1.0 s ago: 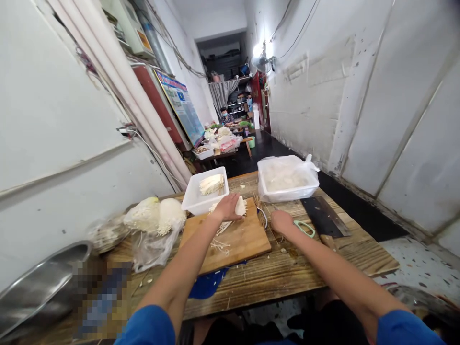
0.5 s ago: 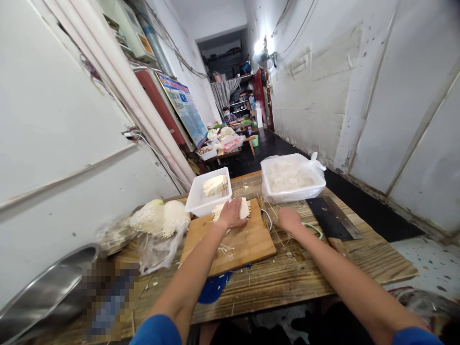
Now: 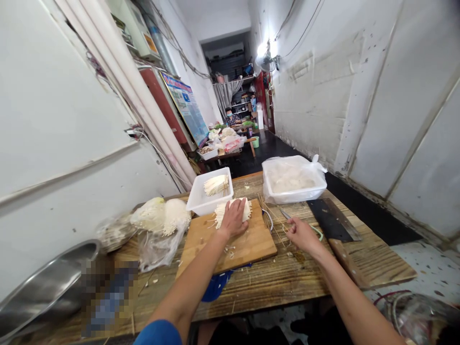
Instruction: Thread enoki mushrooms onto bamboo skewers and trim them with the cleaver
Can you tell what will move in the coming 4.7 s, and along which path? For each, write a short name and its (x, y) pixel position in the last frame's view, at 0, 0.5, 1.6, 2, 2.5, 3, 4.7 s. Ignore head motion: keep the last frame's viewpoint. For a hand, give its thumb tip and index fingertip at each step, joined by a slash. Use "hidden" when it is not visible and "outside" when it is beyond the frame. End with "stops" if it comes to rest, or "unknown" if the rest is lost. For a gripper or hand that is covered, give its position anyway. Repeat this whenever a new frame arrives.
flat bunch of enoki mushrooms: (234, 209) (232, 209) (199, 273) (207, 283) (205, 285) (207, 286) (200, 293)
bamboo skewer: (282, 215) (276, 227) (276, 255) (295, 262) (295, 263) (298, 266) hidden
left hand: (245, 222)/(244, 199) (238, 206)/(241, 199) (196, 257)/(207, 247) (206, 268)/(220, 256) (205, 270)/(219, 259) (209, 272)/(220, 262) (219, 281)/(228, 271)
right hand: (291, 233)/(286, 226) (281, 233)/(279, 236) (280, 259)/(258, 249) (303, 271)/(270, 258) (304, 272)/(269, 260) (306, 275)/(270, 263) unknown

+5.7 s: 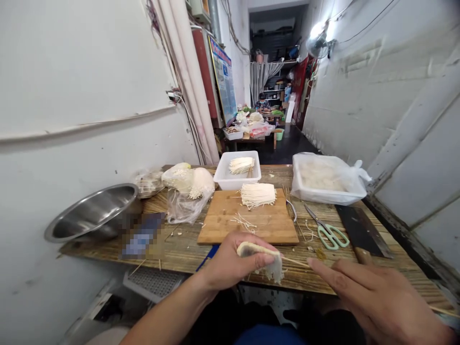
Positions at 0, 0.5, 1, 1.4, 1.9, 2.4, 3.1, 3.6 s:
flat bunch of enoki mushrooms: (264, 261) (269, 263) (270, 264) (271, 260) (278, 269) (291, 274) (293, 274) (296, 280)
bamboo skewer: (334, 274) (329, 271) (324, 268) (345, 276) (348, 280) (353, 281) (358, 281) (361, 286)
left hand: (276, 260)/(278, 256) (279, 263)/(284, 252) (285, 260)/(286, 256) (281, 254)/(283, 250) (287, 263)/(288, 260) (296, 265)/(299, 265) (292, 262)/(294, 259) (295, 266)/(295, 262)

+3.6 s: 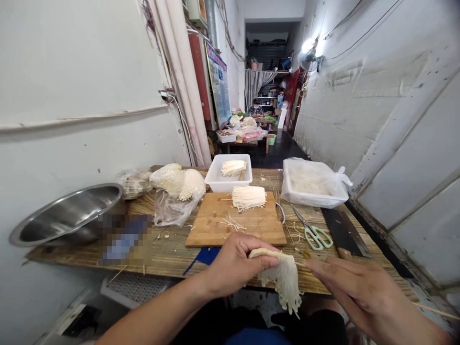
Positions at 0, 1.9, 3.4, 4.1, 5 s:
flat bunch of enoki mushrooms: (282, 276) (292, 289) (298, 290) (294, 285) (295, 287)
bamboo skewer: (338, 278) (334, 279) (333, 275) (329, 271) hidden
left hand: (281, 263)/(282, 260) (289, 263)/(290, 270) (292, 262)/(299, 262) (284, 252)/(293, 258) (292, 259)/(301, 254)
right hand: (327, 277)/(300, 268) (323, 276)/(302, 273) (337, 277)/(313, 271) (324, 275)/(310, 277) (321, 269)/(301, 262)

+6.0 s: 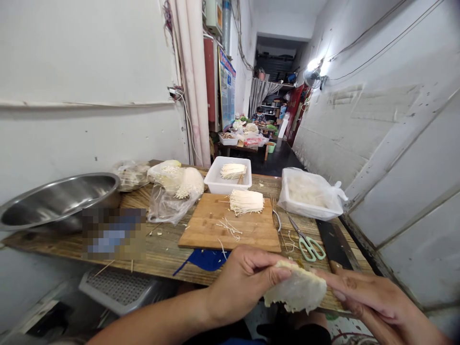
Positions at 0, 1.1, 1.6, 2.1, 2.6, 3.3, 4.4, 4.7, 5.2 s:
flat bunch of enoki mushrooms: (297, 287) (291, 277) (292, 281) (287, 292) (284, 277) (289, 279) (290, 261) (287, 266) (278, 265)
bamboo skewer: hidden hidden hidden hidden (329, 272) (328, 283) (329, 273) (326, 272) (322, 266)
left hand: (293, 273)/(304, 271) (289, 265)/(302, 260) (290, 270)/(305, 270) (293, 271)/(307, 271) (292, 268)/(294, 251) (294, 274)/(297, 269) (292, 257)/(284, 265) (292, 262)/(291, 261) (282, 246)/(280, 253)
right hand: (340, 300)/(310, 274) (327, 278)/(301, 264) (333, 280)/(305, 264) (327, 278)/(302, 268) (317, 273)/(296, 259) (318, 280)/(301, 280) (310, 266)/(294, 270) (305, 265)/(297, 277) (301, 259)/(288, 260)

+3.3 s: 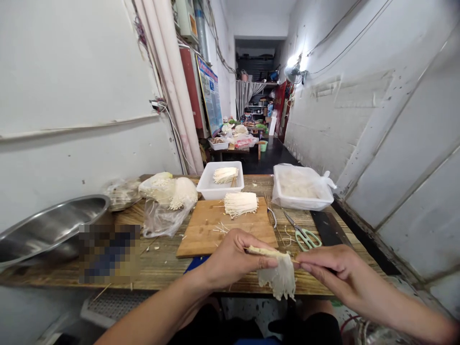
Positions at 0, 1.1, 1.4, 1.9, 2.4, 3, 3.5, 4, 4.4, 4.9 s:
flat bunch of enoki mushrooms: (277, 271) (279, 253) (277, 259) (269, 259) (259, 254) (255, 263) (258, 255) (262, 252) (253, 248) (252, 232)
bamboo skewer: (313, 268) (314, 260) (313, 259) (309, 254) (292, 248) (291, 252) (299, 252) (296, 247) (290, 246) (288, 235)
left hand: (280, 266)/(284, 260) (280, 250)/(274, 258) (281, 255)/(281, 254) (270, 241)/(270, 248) (272, 245)/(268, 246) (271, 253)/(271, 247) (261, 241)/(262, 241) (265, 241)/(268, 240) (249, 228)/(251, 232) (247, 224)/(241, 230)
right hand: (303, 268)/(289, 270) (296, 256)/(284, 262) (293, 256)/(287, 268) (289, 250)/(279, 253) (296, 256)/(285, 250) (298, 260)/(288, 256) (299, 255)/(287, 253) (297, 252)/(288, 252) (289, 248)/(280, 250) (287, 234)/(279, 241)

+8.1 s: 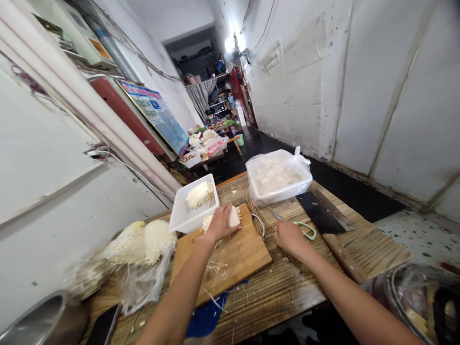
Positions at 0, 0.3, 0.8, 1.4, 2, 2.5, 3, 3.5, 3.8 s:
flat bunch of enoki mushrooms: (223, 220) (223, 220) (221, 222) (209, 216) (179, 240) (215, 265) (215, 271) stops
bamboo skewer: hidden (276, 217) (273, 215) (262, 216) (247, 227) (267, 239) (277, 249) (280, 252) (281, 252)
left hand: (239, 227)/(232, 205) (236, 232)/(237, 210) (230, 228)/(234, 212) (203, 208)/(205, 202) (159, 237)/(165, 230) (199, 255)/(207, 245) (200, 263)/(208, 252) (200, 266)/(210, 255) (201, 265)/(211, 256)

